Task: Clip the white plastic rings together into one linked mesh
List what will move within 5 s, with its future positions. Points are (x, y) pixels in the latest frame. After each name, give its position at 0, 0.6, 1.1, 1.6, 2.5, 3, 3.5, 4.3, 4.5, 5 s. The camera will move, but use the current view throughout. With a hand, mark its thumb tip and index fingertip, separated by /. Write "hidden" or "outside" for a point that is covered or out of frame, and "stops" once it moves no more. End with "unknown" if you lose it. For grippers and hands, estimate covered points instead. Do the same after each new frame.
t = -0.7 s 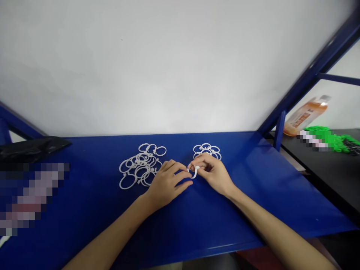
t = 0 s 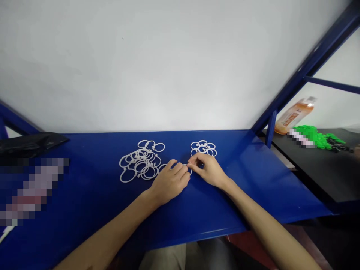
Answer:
white plastic ring: (188, 169) (211, 148) (211, 147) (210, 146) (210, 146) (210, 146) (210, 146) (210, 146) hidden hidden
white plastic ring: (163, 170) (167, 172) (170, 173) (180, 176) (183, 174) (184, 173) (187, 178) (188, 161) (209, 149) (213, 156)
left hand: (189, 176)/(189, 177) (166, 172)/(175, 169) (172, 166)/(171, 168) (177, 168)/(174, 171) (179, 167)/(176, 171) (184, 166)/(181, 162) (186, 172)/(180, 174) (181, 163)/(180, 161) (170, 161)/(162, 161) (171, 165)/(175, 167)
right hand: (189, 164)/(190, 165) (214, 152)/(213, 154) (213, 152)/(213, 152) (213, 149)/(209, 149) (207, 151)/(206, 153) (187, 170)/(187, 171) (188, 173)/(186, 178) (194, 162)/(193, 161) (214, 149)/(213, 148) (218, 153)/(219, 156)

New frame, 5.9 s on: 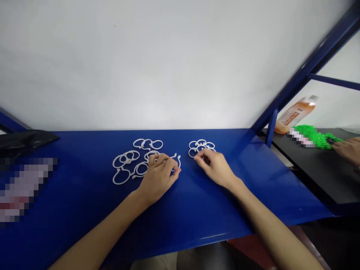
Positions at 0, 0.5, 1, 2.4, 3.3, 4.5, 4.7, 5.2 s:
white plastic ring: (175, 163) (185, 165) (185, 169) (220, 151) (218, 154) stops
white plastic ring: hidden hidden hidden (170, 181) (181, 177) (187, 171) (186, 170) (185, 174)
left hand: (177, 166)/(176, 170) (185, 173)/(184, 168) (179, 165)/(179, 165) (165, 174)/(178, 169) (173, 167)/(174, 169) (180, 172)/(182, 169) (179, 169)/(179, 168) (179, 168)/(178, 171)
right hand: (196, 156)/(197, 160) (188, 166)/(187, 167) (186, 165)/(187, 169) (221, 149)/(220, 149) (186, 168)/(187, 166) (186, 167)/(189, 167) (188, 164)/(186, 165) (186, 170)/(181, 169)

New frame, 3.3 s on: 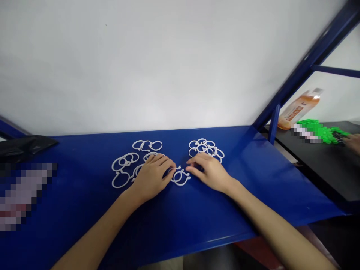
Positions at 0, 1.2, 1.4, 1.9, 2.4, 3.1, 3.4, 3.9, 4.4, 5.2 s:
white plastic ring: (181, 178) (188, 172) (187, 172) (185, 175) (187, 179) (187, 179) (194, 153) (217, 146) stops
white plastic ring: (176, 175) (172, 177) (172, 178) (172, 178) (172, 178) (172, 178) (172, 178) (173, 178) (173, 178) (182, 170)
left hand: (173, 168)/(174, 170) (180, 173)/(182, 170) (179, 170)/(179, 169) (179, 170)/(178, 172) (176, 172)/(183, 176) (176, 168)/(181, 172) (181, 170)/(180, 166) (169, 171)/(178, 167) (170, 175)/(183, 171) (179, 167)/(178, 166)
right hand: (187, 169)/(188, 166) (186, 169)/(189, 168) (189, 165)/(186, 166) (186, 171)/(181, 170) (186, 175)/(181, 178) (188, 175)/(181, 177) (201, 152)/(192, 150) (220, 143)/(218, 143) (221, 142)/(219, 142) (186, 168)/(183, 166)

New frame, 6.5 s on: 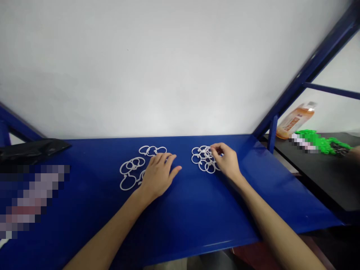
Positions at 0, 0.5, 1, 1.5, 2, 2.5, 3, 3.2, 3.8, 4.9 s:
white plastic ring: (161, 151) (173, 158) (183, 166) (182, 168) (192, 170) (192, 182) (194, 185) (194, 186) (192, 180) (202, 155)
left hand: (179, 167)/(176, 158) (181, 173)/(179, 166) (185, 179)/(185, 168) (180, 174)/(183, 174) (186, 176)/(190, 175) (184, 174)/(186, 177) (184, 178)/(187, 185) (184, 176)/(187, 184) (183, 175)/(186, 183) (177, 164)/(176, 157)
right hand: (212, 149)/(211, 149) (220, 145)/(218, 147) (219, 145)/(217, 145) (223, 143)/(220, 143) (193, 167)/(191, 168) (190, 177)/(185, 178) (193, 178)/(189, 183) (192, 178)/(189, 183) (191, 174)/(187, 175) (202, 160)/(199, 160)

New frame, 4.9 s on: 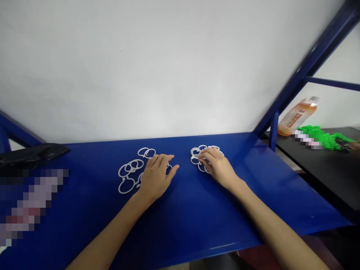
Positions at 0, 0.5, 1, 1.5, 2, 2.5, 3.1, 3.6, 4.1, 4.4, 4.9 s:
white plastic ring: (200, 155) (213, 147) (212, 147) (209, 146) (206, 145) stops
white plastic ring: hidden (165, 170) (166, 171) (168, 175) (184, 178) (187, 175) (186, 174) (183, 178) (184, 173) (183, 164) (182, 164)
white plastic ring: hidden hidden hidden hidden (178, 179) (170, 174) hidden hidden hidden hidden (171, 177)
white plastic ring: hidden hidden hidden hidden (175, 179) (168, 174) hidden hidden hidden hidden (170, 175)
left hand: (176, 165)/(174, 158) (169, 166)/(168, 163) (166, 167)/(168, 164) (170, 168)/(172, 167) (178, 173)/(176, 171) (168, 168)/(170, 167) (178, 170)/(180, 170) (173, 170)/(184, 168) (176, 168)/(180, 171) (177, 169)/(177, 171) (177, 169)/(177, 173)
right hand: (200, 160)/(198, 160) (210, 146)/(208, 147) (211, 147)/(209, 146) (203, 152)/(198, 150) (186, 172)/(184, 174) (189, 169)/(184, 170) (187, 169)/(184, 169) (186, 174)/(182, 179) (188, 172)/(181, 168) (189, 169)/(185, 161) (187, 172)/(184, 171)

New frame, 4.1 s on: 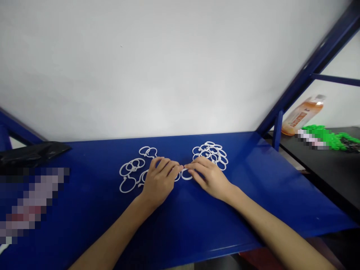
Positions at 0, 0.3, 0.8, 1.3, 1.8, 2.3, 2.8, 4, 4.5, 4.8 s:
white plastic ring: (187, 173) (183, 164) (183, 164) (204, 142) (203, 145) (200, 145) stops
white plastic ring: hidden hidden (173, 176) (173, 176) (173, 176) (173, 176) (179, 177) (182, 173) (184, 189) (183, 182)
left hand: (178, 167)/(183, 170) (180, 168)/(179, 170) (180, 168)/(180, 172) (165, 168)/(172, 167) (168, 169)/(174, 168) (171, 168)/(171, 172) (172, 166)/(173, 168) (184, 172)/(181, 172) (186, 183)/(182, 185) (186, 176)/(183, 178)
right hand: (191, 171)/(183, 168) (191, 168)/(188, 160) (189, 172)/(187, 171) (207, 143)/(206, 144) (206, 144)/(204, 144) (204, 146)/(202, 146) (184, 172)/(183, 171) (187, 171)/(185, 169) (188, 181)/(186, 187) (187, 177)/(184, 180)

